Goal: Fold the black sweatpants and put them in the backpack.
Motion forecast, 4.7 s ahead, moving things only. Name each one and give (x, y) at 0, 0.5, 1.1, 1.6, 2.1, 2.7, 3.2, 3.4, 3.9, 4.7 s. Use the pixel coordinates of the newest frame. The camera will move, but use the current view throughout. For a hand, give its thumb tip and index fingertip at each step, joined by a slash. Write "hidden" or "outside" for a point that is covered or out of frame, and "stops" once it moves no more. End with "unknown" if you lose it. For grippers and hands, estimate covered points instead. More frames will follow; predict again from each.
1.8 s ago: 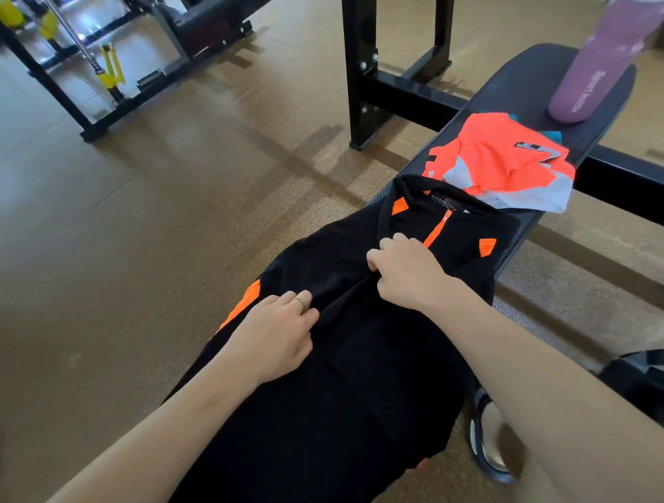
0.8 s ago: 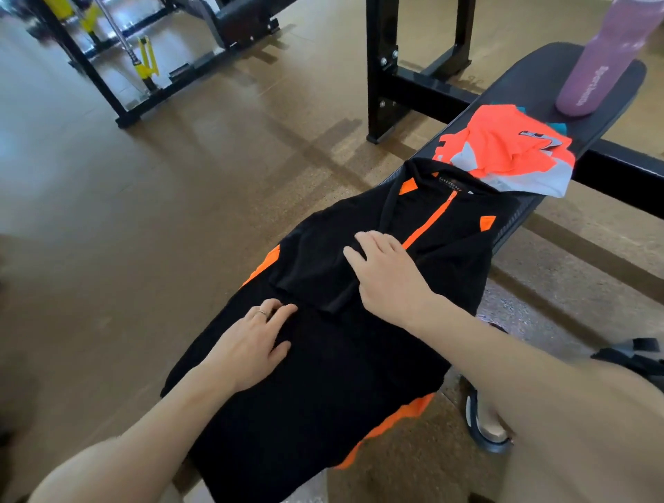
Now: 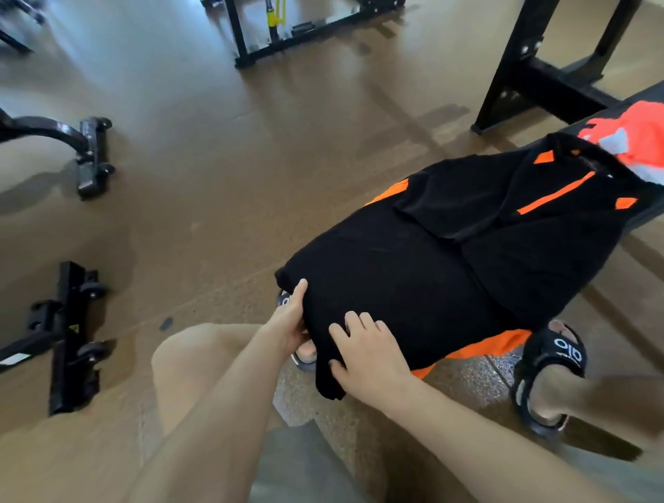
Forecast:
black garment with orange trim: (451, 254) (446, 259) (450, 258) (454, 255) (451, 255) (448, 255) (448, 253) (450, 254) (469, 249) (504, 239)
left hand: (311, 280)/(322, 302) (294, 292)/(291, 294) (309, 277)/(305, 266) (313, 274)/(312, 284) (303, 275)/(304, 280) (312, 274)/(316, 286) (282, 260)/(276, 260) (285, 247)/(297, 238) (325, 227)/(325, 225) (347, 188)/(357, 190)
right hand: (334, 366)/(341, 345) (320, 353)/(329, 334) (316, 321)/(330, 313) (330, 299)/(336, 316) (330, 299)/(333, 310) (313, 306)/(313, 311) (281, 308)/(304, 289) (299, 280)/(317, 271) (375, 286)/(372, 270) (433, 290)/(433, 254)

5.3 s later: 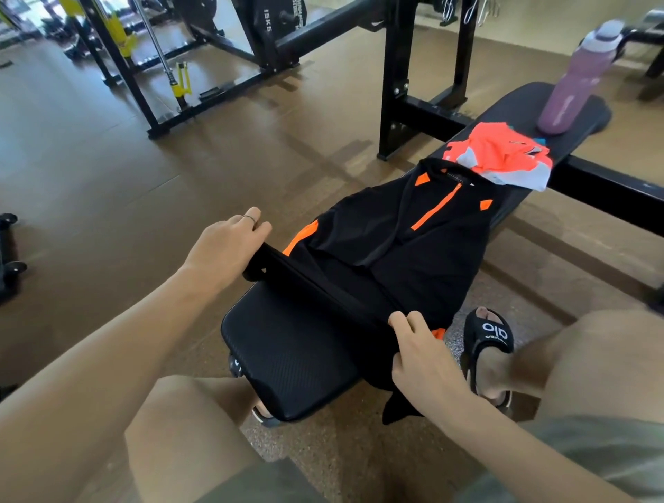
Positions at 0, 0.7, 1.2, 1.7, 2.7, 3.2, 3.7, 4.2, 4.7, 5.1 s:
black garment with orange trim: (389, 264) (394, 264) (431, 238) (442, 233) (418, 233) (401, 257) (361, 263) (316, 232) (352, 299) (353, 297)
left hand: (227, 254)/(246, 241) (261, 220)/(289, 201) (360, 135)/(374, 130) (410, 143)/(420, 138) (393, 233)/(355, 241) (341, 264)/(341, 269) (265, 221)/(268, 231) (261, 271)/(268, 273) (296, 334)/(282, 350) (304, 326)/(291, 330)
right hand: (399, 348)/(391, 329) (456, 312)/(444, 306) (521, 220)/(506, 226) (524, 200)/(533, 208) (463, 187)/(472, 181) (442, 206)/(441, 209) (410, 170)/(411, 164) (419, 205)/(418, 197) (416, 256)/(423, 249) (416, 255)/(418, 243)

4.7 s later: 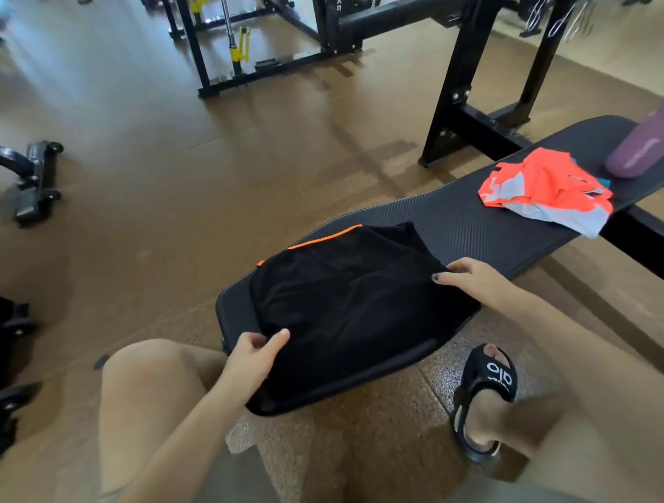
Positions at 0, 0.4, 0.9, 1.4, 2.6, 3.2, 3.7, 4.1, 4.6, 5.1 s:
black garment with orange trim: (353, 306) (355, 304) (366, 305) (365, 307) (368, 305) (366, 311) (365, 294) (365, 315) (366, 329) (372, 327)
left hand: (286, 329)/(269, 341) (296, 322)/(284, 322) (285, 285)/(276, 287) (286, 285)/(279, 274) (285, 276)/(287, 261) (292, 275)/(287, 268) (280, 257)/(288, 248) (295, 342)/(305, 335) (282, 375)/(290, 360) (361, 363)/(356, 301)
right hand: (433, 277)/(442, 271) (433, 277)/(438, 263) (413, 253)/(428, 256) (416, 250)/(422, 231) (434, 238)/(424, 228) (406, 239)/(389, 221) (411, 221)/(407, 219) (465, 312)/(445, 298) (496, 312)/(471, 305) (409, 346)/(389, 313)

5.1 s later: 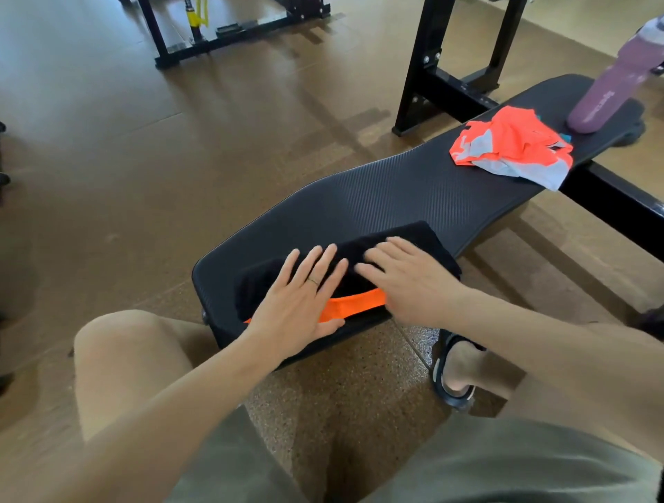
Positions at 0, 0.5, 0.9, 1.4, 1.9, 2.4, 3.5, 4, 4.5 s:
black garment with orange trim: (351, 282) (350, 281) (350, 276) (333, 281) (294, 287) (288, 299) (534, 341) (631, 402) outside
left hand: (342, 316)/(334, 258) (335, 318)/(325, 280) (363, 284)/(343, 248) (350, 288)/(339, 255) (238, 262)/(260, 269) (249, 283)/(239, 280) (556, 341)/(512, 286) (630, 417)/(659, 374) outside
right hand: (387, 297)/(367, 268) (399, 263)/(398, 236) (413, 258)/(449, 234) (370, 248)/(370, 239) (237, 308)/(254, 256) (305, 271)/(328, 247) (575, 342)/(550, 324) outside/(647, 339) outside

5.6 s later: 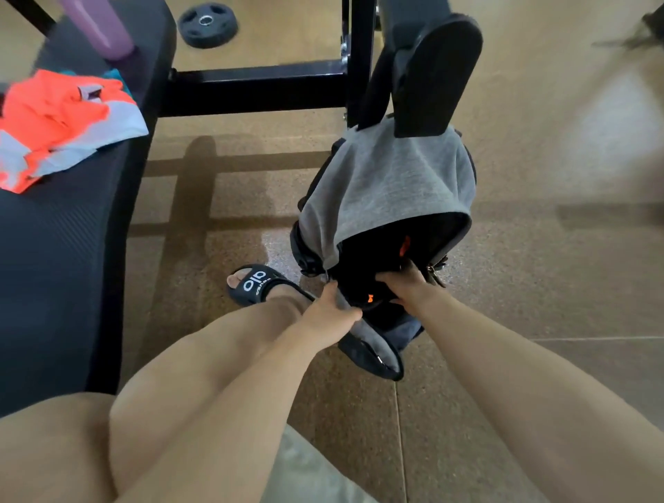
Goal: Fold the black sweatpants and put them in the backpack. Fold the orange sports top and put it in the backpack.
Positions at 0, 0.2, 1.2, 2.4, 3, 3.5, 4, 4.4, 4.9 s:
orange and teal sports top: (60, 122) (60, 122) (60, 122) outside outside outside outside (5, 464) (21, 471)
gray and black backpack: (384, 223) (379, 227) (390, 186) stops
left hand: (357, 310)/(340, 276) (337, 318)/(335, 283) (95, 272)/(51, 239) outside outside outside outside outside outside
right hand: (371, 275)/(387, 264) (384, 285)/(407, 259) (67, 189)/(37, 140) outside (22, 437)/outside outside outside outside outside

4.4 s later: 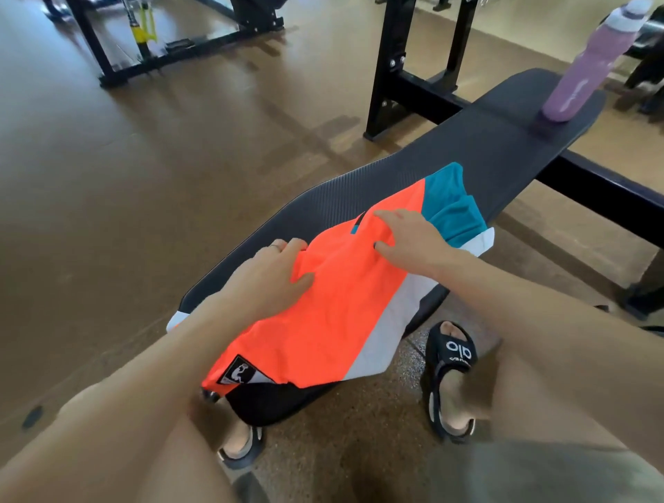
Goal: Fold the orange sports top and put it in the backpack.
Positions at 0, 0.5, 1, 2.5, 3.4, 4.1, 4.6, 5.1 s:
orange and teal sports top: (337, 296) (339, 297) (334, 298) (350, 274) (362, 269) (377, 245) (377, 259) (368, 266)
left hand: (311, 270)/(306, 250) (346, 240)/(328, 233) (323, 275)/(314, 267) (344, 208)/(345, 202) (391, 115)/(375, 115) (402, 106)/(373, 112) (381, 187)/(377, 179) (345, 188)/(331, 177)
right hand: (377, 244)/(378, 215) (364, 244)/(358, 240) (390, 204)/(409, 184) (406, 161)/(391, 154) (468, 173)/(471, 176) (469, 190)/(467, 204) (488, 219)/(491, 220) (479, 227)/(479, 220)

